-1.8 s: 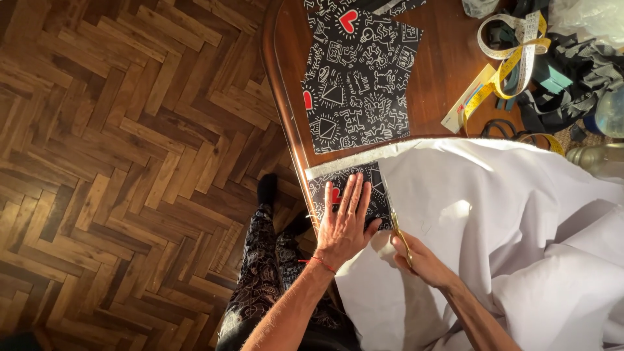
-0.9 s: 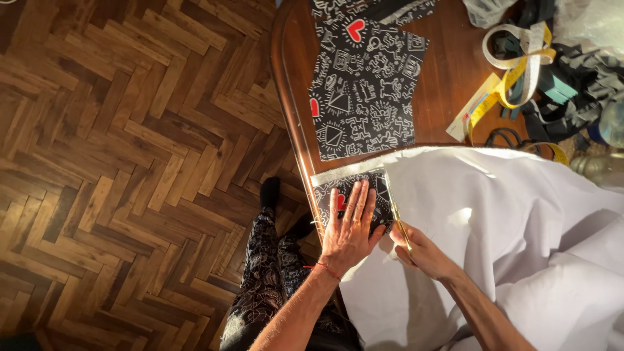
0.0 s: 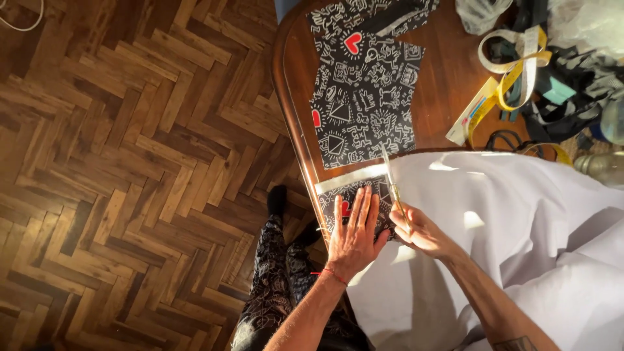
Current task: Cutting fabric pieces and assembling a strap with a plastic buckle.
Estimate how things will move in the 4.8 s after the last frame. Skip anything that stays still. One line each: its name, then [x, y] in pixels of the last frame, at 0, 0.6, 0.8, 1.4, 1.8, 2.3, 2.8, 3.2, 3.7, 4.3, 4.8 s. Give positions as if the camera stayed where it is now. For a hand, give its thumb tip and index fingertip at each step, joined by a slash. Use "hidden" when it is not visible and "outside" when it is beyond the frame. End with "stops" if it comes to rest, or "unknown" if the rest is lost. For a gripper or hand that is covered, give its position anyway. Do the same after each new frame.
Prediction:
gold-handled scissors: [395, 191] [430, 269] [416, 295] [287, 258] [270, 229] [272, 213] [275, 211] [275, 210] [273, 208] [286, 208] [299, 205]
black printed fabric square with red heart and white backing: [357, 209] [357, 209] [357, 209] [356, 220] [349, 213] [344, 210] stops
narrow white fabric strip: [349, 178] [349, 178] [349, 178] [353, 182] [346, 180] [336, 176] stops
left hand: [391, 228]/[378, 196] [374, 211]/[366, 185] [337, 184]/[327, 185] [327, 198]/[322, 190] [319, 194]/[318, 192] [307, 193]/[305, 191] stops
right hand: [392, 213]/[392, 224] [428, 287]/[412, 292] [409, 310]/[395, 320] [269, 267]/[248, 272] [254, 229]/[236, 240] [255, 212]/[240, 221] [261, 210]/[246, 218] [259, 209]/[244, 219] [256, 207]/[243, 215] [268, 205]/[255, 208] [290, 205]/[271, 210]

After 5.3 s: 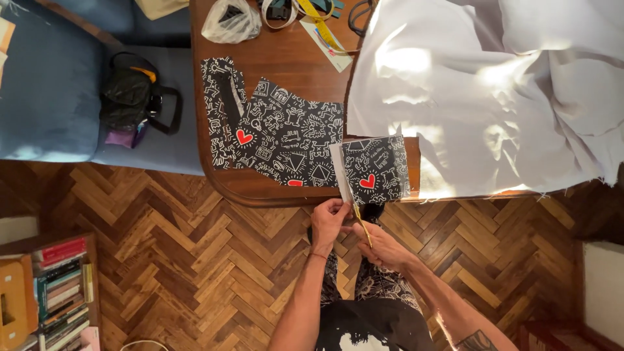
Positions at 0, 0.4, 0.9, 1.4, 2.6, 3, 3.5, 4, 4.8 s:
gold-handled scissors: [357, 210] [357, 200] [353, 191] [352, 184] [399, 179] [485, 118] [486, 111] [487, 124] [487, 124]
black printed fabric square with red heart and white backing: [372, 170] [374, 168] [374, 166] [374, 166] [372, 169] [372, 169] [372, 169] [371, 184] [370, 198]
narrow white fabric strip: [340, 174] [341, 172] [340, 171] [341, 171] [316, 196] hidden hidden hidden hidden
left hand: [352, 203]/[352, 206] [352, 202]/[352, 204] [352, 200]/[352, 203] [350, 201]/[351, 203] [323, 218]/[327, 224] [468, 155]/[470, 134] [356, 186]/[341, 205] [353, 208]/[350, 211] [347, 195]/[341, 197]
right hand: [353, 222]/[348, 233] [356, 213]/[353, 226] [349, 204]/[351, 218] [353, 194]/[353, 210] [396, 200]/[392, 198] [480, 134]/[489, 133] [469, 137]/[475, 133] [398, 204]/[388, 205] [391, 211]/[393, 212]

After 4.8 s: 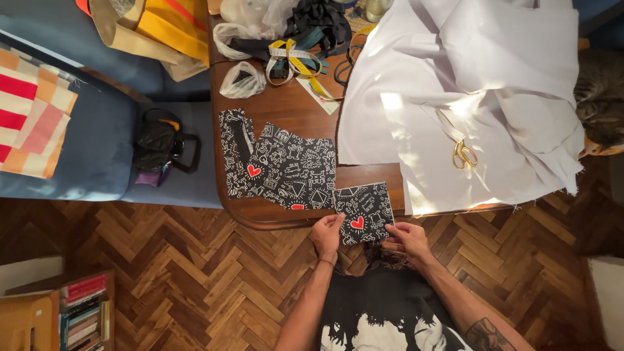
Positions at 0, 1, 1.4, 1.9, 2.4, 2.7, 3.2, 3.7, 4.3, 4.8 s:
black printed fabric square with red heart and white backing: [364, 213] [363, 212] [363, 211] [361, 205] [308, 203] [283, 223] [278, 209] [270, 197] [252, 198] [230, 193]
left hand: [345, 213]/[341, 215] [351, 225]/[336, 215] [351, 225]/[345, 210] [348, 218]/[343, 192] [297, 211]/[299, 181] [282, 233]/[295, 214] [260, 213]/[271, 189] [250, 208]/[252, 177] [230, 197]/[230, 176] [221, 198]/[216, 163]
right hand: [383, 224]/[386, 226] [385, 223]/[386, 224] [386, 220]/[386, 223] [387, 219]/[390, 217] [327, 206]/[329, 195] [310, 225]/[302, 195] [296, 224]/[302, 217] [301, 211]/[307, 206] [301, 202]/[304, 196] [274, 193]/[276, 189]

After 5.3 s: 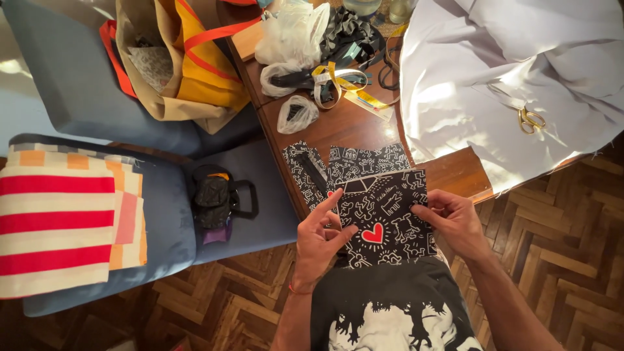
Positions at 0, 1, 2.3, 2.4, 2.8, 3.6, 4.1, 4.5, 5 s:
black printed fabric square with red heart and white backing: [384, 218] [373, 209] [370, 213] [368, 213] [360, 214] [358, 210] [359, 210] [363, 208] [365, 211]
left hand: [355, 228]/[337, 190] [346, 227]/[325, 188] [340, 231]/[318, 192] [340, 233]/[317, 193] [331, 234]/[307, 193] [328, 233]/[302, 193] [330, 233]/[302, 193] [334, 232]/[305, 192] [337, 237]/[310, 198]
right hand: [408, 207]/[408, 202] [404, 214]/[413, 197] [407, 207]/[406, 172] [407, 206]/[409, 171] [399, 205]/[401, 170] [398, 200]/[399, 167] [400, 198]/[399, 165] [407, 198]/[406, 160] [409, 202]/[408, 166]

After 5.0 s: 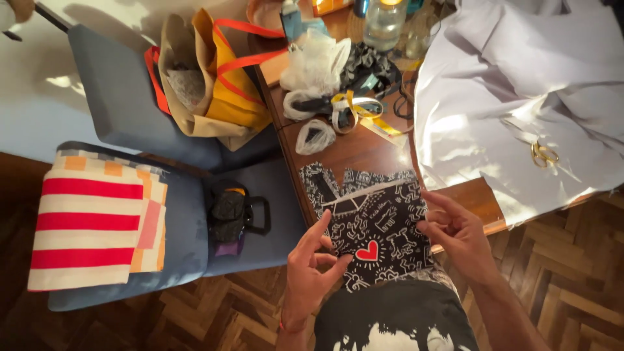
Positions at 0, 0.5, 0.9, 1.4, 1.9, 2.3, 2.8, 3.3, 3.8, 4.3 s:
black printed fabric square with red heart and white backing: [377, 232] [390, 165] [400, 202] [396, 220] [403, 218] [404, 222] [399, 228] [422, 216] [406, 230] [409, 231]
irregular black printed fabric scrap with red heart: [328, 183] [328, 183] [328, 183] [336, 193] [330, 187] [328, 192] stops
left hand: [349, 256]/[326, 215] [357, 191]/[348, 150] [376, 216]/[369, 176] [361, 222]/[368, 205] [351, 206]/[356, 190] [393, 214]/[377, 188] [382, 217]/[366, 212] [384, 219]/[403, 223] [378, 224]/[386, 221] [398, 241]/[406, 244]
right hand: [420, 226]/[420, 192] [432, 161]/[431, 154] [421, 194]/[420, 186] [419, 212]/[419, 203] [425, 210]/[422, 202] [424, 211]/[422, 204] [424, 218]/[422, 210] [432, 208]/[428, 193] [423, 218]/[428, 220] [423, 225]/[432, 223]

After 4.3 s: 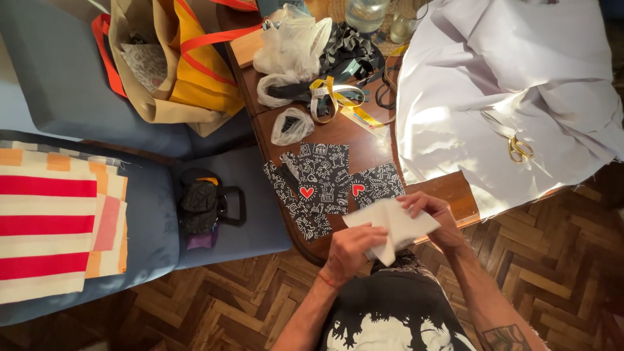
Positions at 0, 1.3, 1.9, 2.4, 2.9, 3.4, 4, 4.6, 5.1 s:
black printed fabric square with red heart and white backing: [392, 227] [406, 289] [385, 276] [378, 257] [381, 257] [395, 251] [388, 215] [386, 220] [384, 222]
left hand: [381, 238]/[389, 241] [370, 298]/[366, 300] [361, 269]/[354, 260] [349, 248]/[344, 257] [351, 248]/[349, 250] [372, 258]/[369, 249] [356, 210]/[350, 192] [336, 217]/[331, 204] [338, 202]/[333, 204]
right hand: [406, 220]/[415, 217] [453, 283]/[446, 292] [425, 273]/[418, 247] [417, 242]/[436, 249] [420, 241]/[429, 247] [428, 242]/[421, 241] [399, 199]/[408, 187] [380, 231]/[379, 210] [399, 199]/[404, 194]

